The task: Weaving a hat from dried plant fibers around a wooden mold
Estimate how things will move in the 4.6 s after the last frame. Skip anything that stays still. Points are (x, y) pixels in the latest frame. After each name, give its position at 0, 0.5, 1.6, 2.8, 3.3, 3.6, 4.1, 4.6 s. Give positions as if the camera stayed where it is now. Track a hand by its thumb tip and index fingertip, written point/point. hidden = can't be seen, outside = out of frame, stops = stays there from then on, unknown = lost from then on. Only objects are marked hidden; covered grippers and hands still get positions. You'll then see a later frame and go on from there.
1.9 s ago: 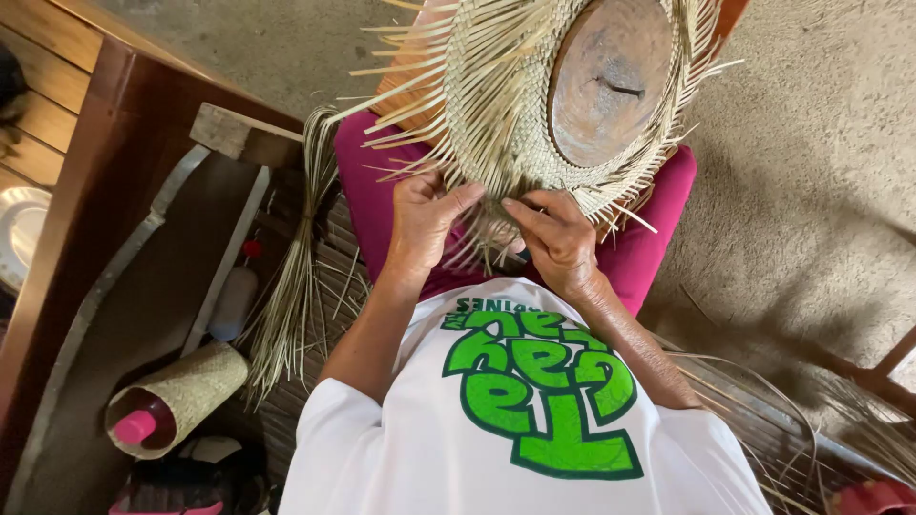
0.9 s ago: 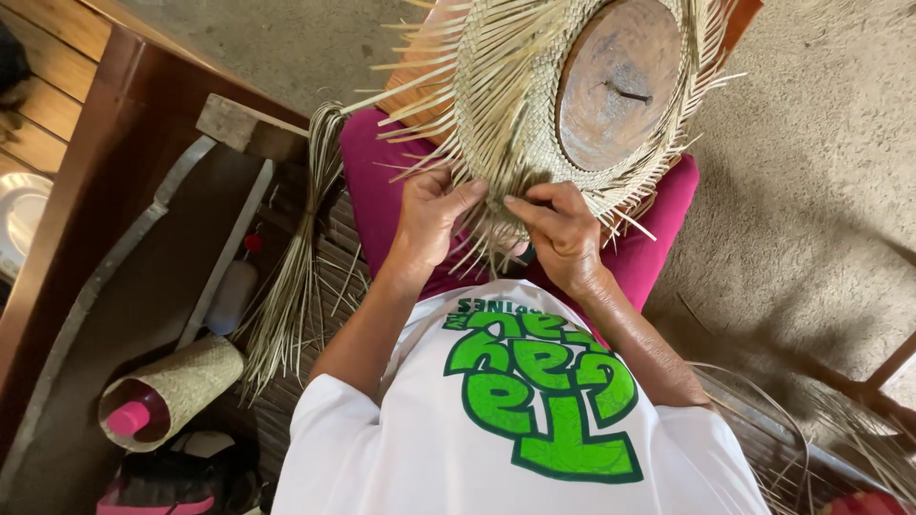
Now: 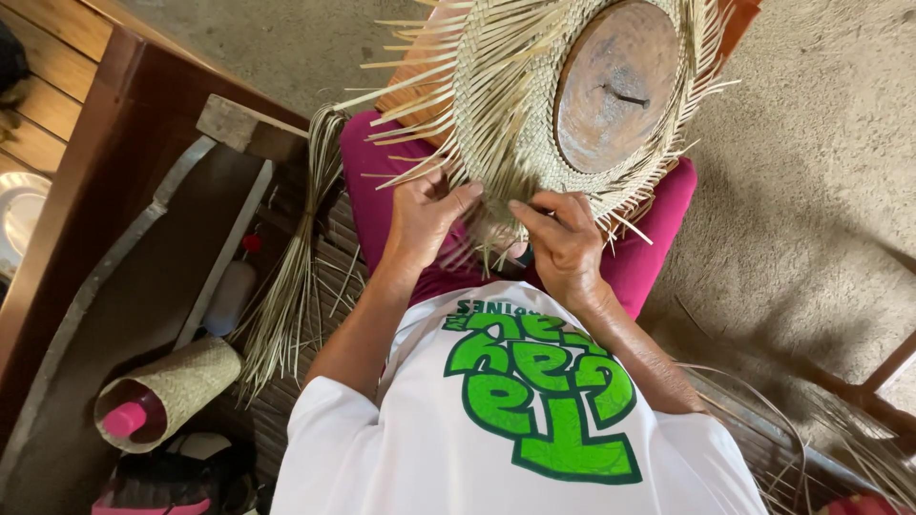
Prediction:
left hand: (484, 194)/(474, 175) (485, 217)/(487, 214) (485, 194)/(473, 176) (489, 189)/(471, 191) (479, 190)/(471, 182) (474, 193)/(465, 195) (471, 191)/(463, 189) (478, 210)/(473, 198)
right hand: (528, 213)/(511, 204) (516, 232)/(514, 223) (520, 216)/(508, 207) (515, 212)/(496, 202) (507, 213)/(492, 202) (512, 211)/(489, 200) (506, 211)/(485, 201) (502, 209)/(488, 200)

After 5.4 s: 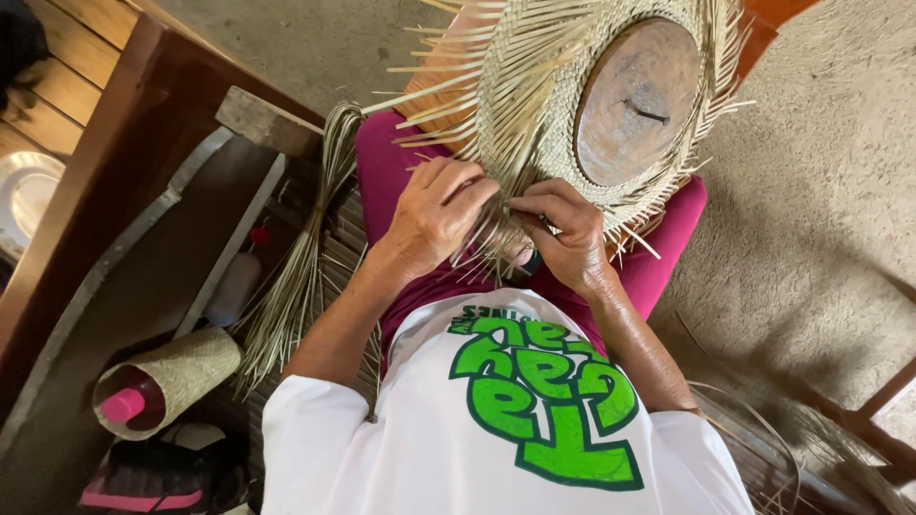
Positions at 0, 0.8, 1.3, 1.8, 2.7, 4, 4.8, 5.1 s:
left hand: (484, 188)/(497, 187) (493, 210)/(487, 198) (499, 204)/(498, 185) (471, 184)/(464, 188) (493, 192)/(486, 216) (508, 200)/(494, 191) (494, 194)/(493, 204) (494, 209)/(498, 197)
right hand: (512, 215)/(510, 202) (512, 217)/(514, 204) (513, 219)/(514, 208) (524, 216)/(511, 208) (573, 224)/(546, 207) (538, 210)/(518, 207) (524, 215)/(510, 208) (522, 210)/(510, 208)

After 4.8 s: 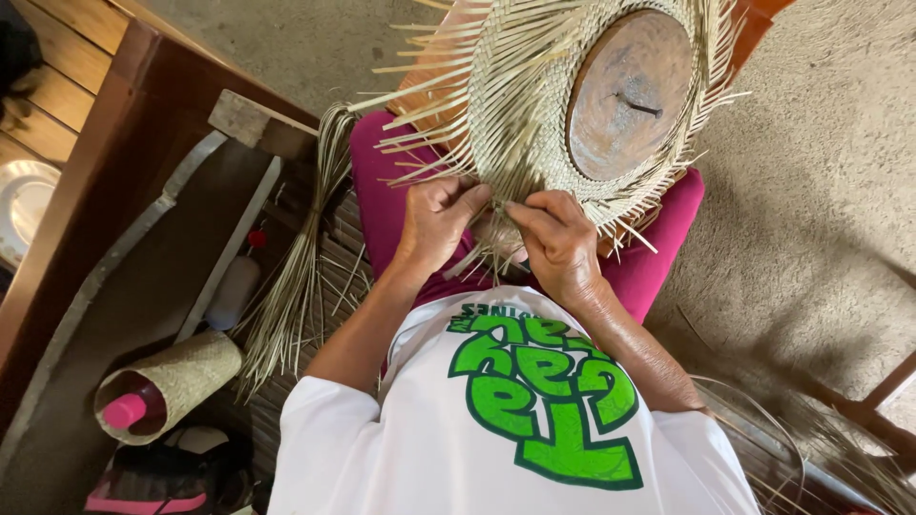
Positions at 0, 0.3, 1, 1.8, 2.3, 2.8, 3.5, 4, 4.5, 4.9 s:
left hand: (488, 195)/(488, 204) (489, 209)/(493, 197) (486, 206)/(492, 204) (494, 228)/(498, 228) (488, 223)/(487, 209) (490, 212)/(485, 198) (492, 206)/(492, 196) (500, 206)/(494, 215) (491, 195)/(487, 207) (494, 196)/(487, 190)
right hand: (519, 214)/(506, 208) (518, 210)/(506, 207) (510, 218)/(508, 207) (509, 218)/(509, 208) (510, 218)/(510, 210) (508, 218)/(509, 210) (517, 215)/(509, 208) (540, 219)/(509, 204) (578, 222)/(567, 205) (536, 214)/(518, 208)

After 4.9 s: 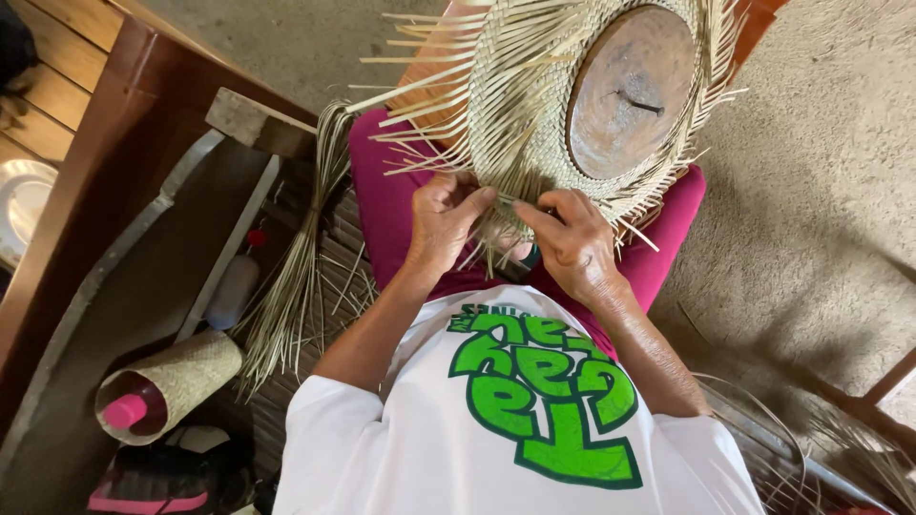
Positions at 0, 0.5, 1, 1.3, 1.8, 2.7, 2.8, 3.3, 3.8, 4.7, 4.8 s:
left hand: (494, 196)/(488, 190) (494, 192)/(485, 188) (495, 195)/(484, 192) (491, 192)/(483, 189) (491, 190)/(484, 205) (479, 207)/(492, 199) (485, 212)/(491, 207) (490, 219)/(485, 212) (506, 211)/(490, 189) (500, 204)/(492, 216) (499, 200)/(491, 212)
right hand: (536, 214)/(518, 208) (536, 214)/(513, 208) (533, 214)/(513, 208) (528, 213)/(510, 207) (520, 210)/(505, 206) (511, 216)/(510, 208) (509, 215)/(508, 208) (510, 217)/(507, 208) (508, 219)/(509, 210) (524, 211)/(508, 207) (537, 213)/(511, 204)

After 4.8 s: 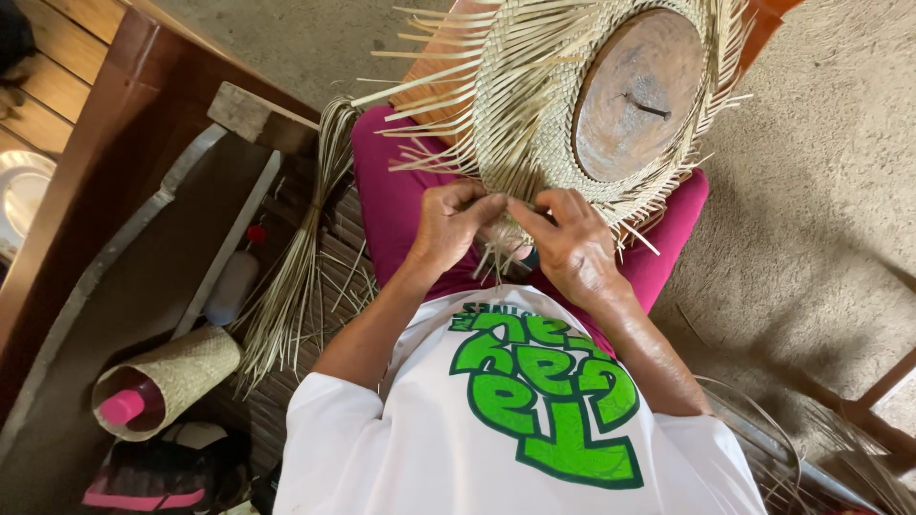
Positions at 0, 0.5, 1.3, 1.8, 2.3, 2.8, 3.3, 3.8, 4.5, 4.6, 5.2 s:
left hand: (503, 199)/(495, 210) (498, 195)/(489, 211) (500, 198)/(486, 188) (496, 194)/(487, 187) (499, 210)/(493, 196) (480, 202)/(481, 190) (501, 238)/(499, 242) (497, 220)/(490, 210) (503, 220)/(495, 206) (502, 215)/(494, 203) (508, 200)/(497, 214)
right hand: (540, 213)/(514, 203) (584, 222)/(572, 213) (537, 214)/(517, 209) (527, 217)/(508, 209) (521, 214)/(510, 210) (518, 217)/(513, 214) (516, 217)/(514, 212) (516, 220)/(514, 215) (525, 214)/(514, 214) (528, 214)/(513, 211) (585, 220)/(552, 207)

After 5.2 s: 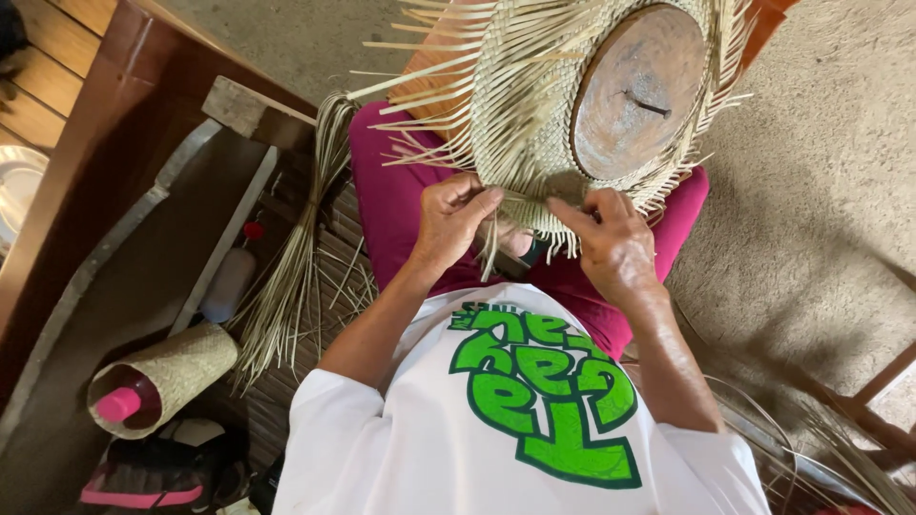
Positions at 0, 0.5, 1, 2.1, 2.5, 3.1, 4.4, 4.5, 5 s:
left hand: (509, 197)/(498, 211) (505, 196)/(491, 198) (510, 200)/(489, 193) (504, 213)/(498, 195) (480, 197)/(483, 184) (496, 228)/(497, 225) (504, 212)/(510, 192) (504, 216)/(509, 208) (496, 200)/(492, 187)
right hand: (587, 216)/(554, 203) (546, 214)/(525, 211) (544, 217)/(522, 216) (527, 215)/(515, 212) (520, 217)/(518, 214) (517, 219)/(518, 216) (520, 219)/(519, 214) (518, 221)/(517, 216) (526, 215)/(518, 211)

